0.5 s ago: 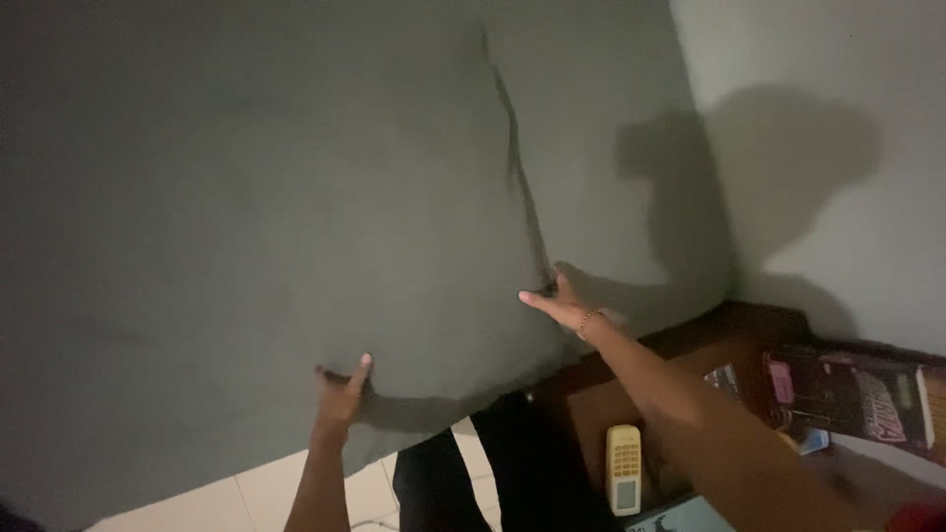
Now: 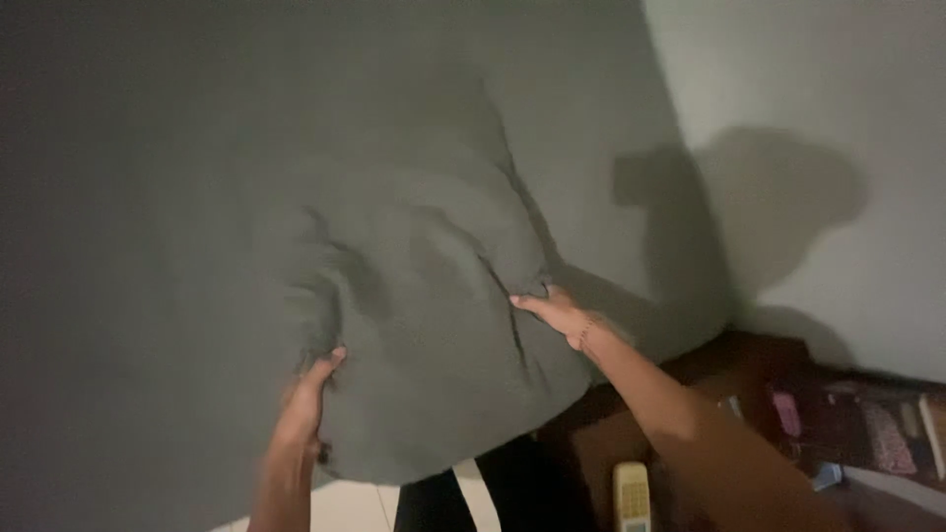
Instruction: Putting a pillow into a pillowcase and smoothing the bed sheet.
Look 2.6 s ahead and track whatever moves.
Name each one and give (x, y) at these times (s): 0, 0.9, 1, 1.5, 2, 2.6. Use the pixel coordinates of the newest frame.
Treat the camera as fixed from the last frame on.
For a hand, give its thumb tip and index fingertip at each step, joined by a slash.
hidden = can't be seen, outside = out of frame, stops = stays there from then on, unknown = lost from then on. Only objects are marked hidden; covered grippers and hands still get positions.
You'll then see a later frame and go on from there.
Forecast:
pillow in gray pillowcase: (429, 296) (188, 50) (249, 80) (358, 69) (358, 69) hidden
left hand: (347, 351)/(318, 370) (250, 196)/(237, 196) (272, 236)/(265, 230) (291, 242)/(292, 244) (180, 328)/(160, 319) (108, 519)/(107, 508)
right hand: (510, 299)/(550, 287) (474, 134)/(510, 126) (485, 167)/(515, 160) (436, 223)/(455, 211) (278, 284)/(289, 254) (203, 367)/(208, 344)

